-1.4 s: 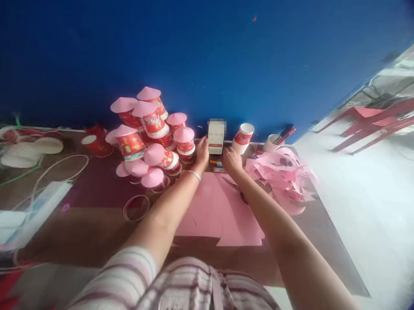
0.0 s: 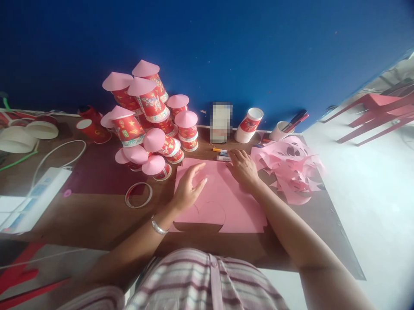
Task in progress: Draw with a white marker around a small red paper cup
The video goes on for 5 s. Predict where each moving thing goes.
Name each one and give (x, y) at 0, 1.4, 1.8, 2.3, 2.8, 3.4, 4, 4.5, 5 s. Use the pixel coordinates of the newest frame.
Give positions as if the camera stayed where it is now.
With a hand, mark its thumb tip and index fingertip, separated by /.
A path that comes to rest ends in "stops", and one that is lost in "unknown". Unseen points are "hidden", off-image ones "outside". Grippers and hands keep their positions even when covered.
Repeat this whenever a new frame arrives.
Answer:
left hand: (205, 179)/(204, 165) (203, 178)/(196, 191) (204, 179)/(200, 183) (205, 181)/(197, 194) (206, 182)/(206, 182) (178, 190)/(179, 188) (154, 187)/(153, 183) (155, 185)/(156, 184) (152, 184)/(153, 181)
right hand: (228, 162)/(227, 153) (229, 162)/(227, 154) (229, 162)/(227, 155) (229, 162)/(227, 155) (229, 162)/(228, 155) (184, 162)/(183, 144) (160, 152)/(164, 131) (162, 148)/(170, 133) (166, 149)/(172, 134)

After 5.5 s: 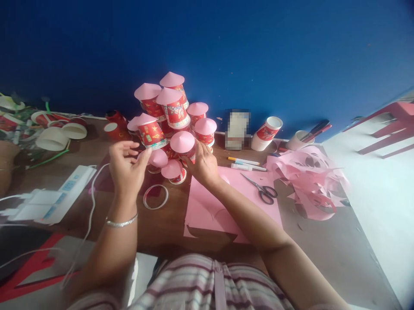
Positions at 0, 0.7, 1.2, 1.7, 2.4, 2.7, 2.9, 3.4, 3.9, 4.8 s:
red paper cup with pink cone roof: (150, 132) (150, 132) (149, 131) (136, 126) (126, 141) (126, 142) (127, 143) (118, 160) (120, 153) (115, 125)
red paper cup with pink cone roof: (184, 146) (185, 146) (185, 148) (185, 147) (180, 148) (177, 150) (177, 149) (180, 149) (204, 154) (206, 164)
left hand: (151, 150)/(133, 145) (158, 151)/(136, 142) (161, 140)/(139, 136) (152, 139)/(124, 129) (145, 157)/(112, 142) (144, 157)/(114, 144) (144, 156)/(119, 147) (132, 171)/(122, 161) (127, 165)/(122, 157) (129, 139)/(120, 132)
right hand: (183, 155)/(190, 136) (188, 155)/(194, 139) (187, 156)/(193, 139) (183, 155)/(191, 137) (188, 157)/(193, 140) (186, 158)/(190, 140) (183, 158)/(186, 139) (182, 158)/(186, 138) (199, 162)/(207, 142) (201, 173)/(209, 153)

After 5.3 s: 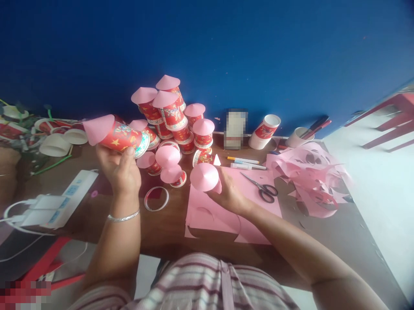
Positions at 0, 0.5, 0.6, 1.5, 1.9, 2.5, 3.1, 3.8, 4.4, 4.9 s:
red paper cup with pink cone roof: (116, 137) (132, 140) (133, 144) (153, 171) (150, 171) (147, 169) (173, 135) (202, 159) (220, 156) (220, 157)
red paper cup with pink cone roof: (205, 178) (197, 185) stops
red paper cup with pink cone roof: (206, 158) (206, 158) (206, 158) (193, 158) (190, 161) (191, 161) (195, 162) stops
red paper cup with pink cone roof: (144, 132) (144, 132) (144, 132) (144, 132) (144, 132) (144, 132) (144, 132) (144, 132) (152, 140) (151, 143)
left hand: (139, 154)/(114, 137) (156, 165)/(119, 130) (159, 172)/(122, 132) (169, 188)/(140, 159) (167, 190)/(137, 160) (167, 189)/(133, 158) (184, 150)/(163, 132) (208, 172)/(190, 147) (174, 165)/(159, 138) (176, 165)/(166, 139)
right hand: (204, 188)/(206, 166) (208, 193)/(201, 178) (214, 185)/(209, 171) (202, 164)/(196, 149) (198, 160)/(187, 156) (209, 159)/(203, 158) (214, 167)/(211, 166) (204, 182)/(209, 151) (211, 169)/(220, 156) (212, 171)/(218, 160)

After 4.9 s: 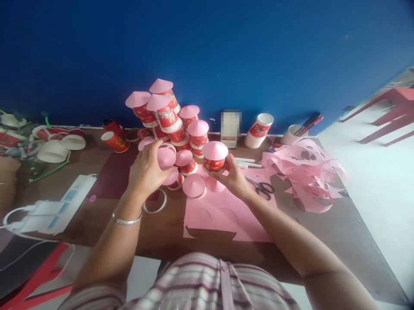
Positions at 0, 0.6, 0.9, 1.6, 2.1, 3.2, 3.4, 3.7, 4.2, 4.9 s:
red paper cup with pink cone roof: (215, 157) (211, 162) (211, 163) (184, 147) (175, 145) (187, 144) stops
red paper cup with pink cone roof: (195, 187) (195, 187) (195, 187) (195, 187) (195, 187) (195, 187) (195, 187) (195, 187) (187, 182) (184, 177)
red paper cup with pink cone roof: (166, 158) (153, 141) (155, 140) stops
left hand: (173, 167)/(162, 141) (152, 145)/(144, 125) (153, 142)/(143, 123) unknown
right hand: (208, 171)/(214, 160) (207, 176)/(212, 164) (206, 177)/(211, 165) (182, 166)/(190, 145) (178, 163)/(184, 143) (217, 181)/(214, 168) (217, 187)/(214, 172) (212, 197)/(214, 195) (196, 191)/(202, 189) (203, 172)/(200, 164)

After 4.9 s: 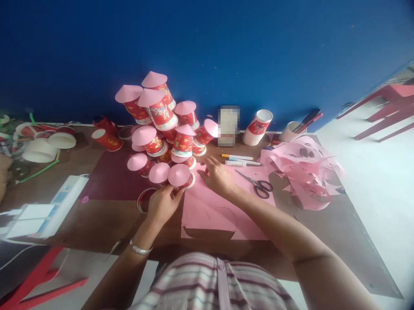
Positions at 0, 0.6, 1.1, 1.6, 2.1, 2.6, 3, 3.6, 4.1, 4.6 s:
red paper cup with pink cone roof: (206, 133) (206, 133) (225, 149) (191, 143) (151, 152) (157, 150) (157, 149) (162, 157) stops
left hand: (182, 190)/(178, 194) (211, 204)/(203, 212) (217, 146)/(220, 146) (200, 156)/(184, 143) (164, 161)/(144, 155) (166, 160)/(147, 149) (167, 159)/(146, 147) (186, 189)/(176, 182) (209, 211)/(210, 214) (162, 211)/(161, 210)
right hand: (200, 170)/(197, 163) (236, 159)/(232, 152) (244, 162)/(241, 159) (240, 166)/(237, 165) (237, 169)/(233, 169) (236, 171)/(233, 171) (236, 172)/(232, 172) (251, 161)/(246, 161) (254, 186)/(249, 187) (267, 186)/(260, 186)

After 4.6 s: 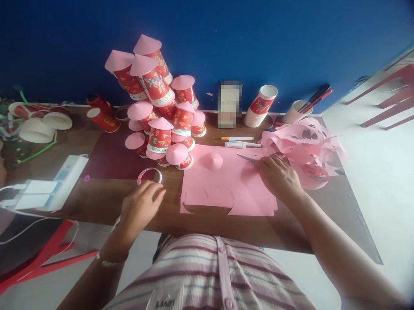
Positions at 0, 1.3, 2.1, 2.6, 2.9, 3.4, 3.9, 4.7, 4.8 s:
small red paper cup without roof: (264, 101) (264, 101) (259, 101) (263, 95) (290, 86) (230, 165) (239, 171) (220, 170) (218, 171)
black-handled scissors: (254, 160) (271, 162) stops
left hand: (161, 189)/(161, 188) (223, 168)/(230, 156) (256, 141)/(256, 124) (254, 137)/(257, 124) (250, 149)/(248, 143) (204, 181)/(204, 174) (209, 167)/(217, 154) (216, 166)/(217, 150) (224, 178)/(219, 154)
right hand: (266, 167)/(259, 168) (280, 146)/(279, 141) (258, 103)/(257, 85) (263, 91)/(261, 75) (290, 88)/(299, 55) (230, 170)/(225, 153) (238, 175)/(236, 151) (217, 180)/(218, 158) (222, 180)/(218, 161)

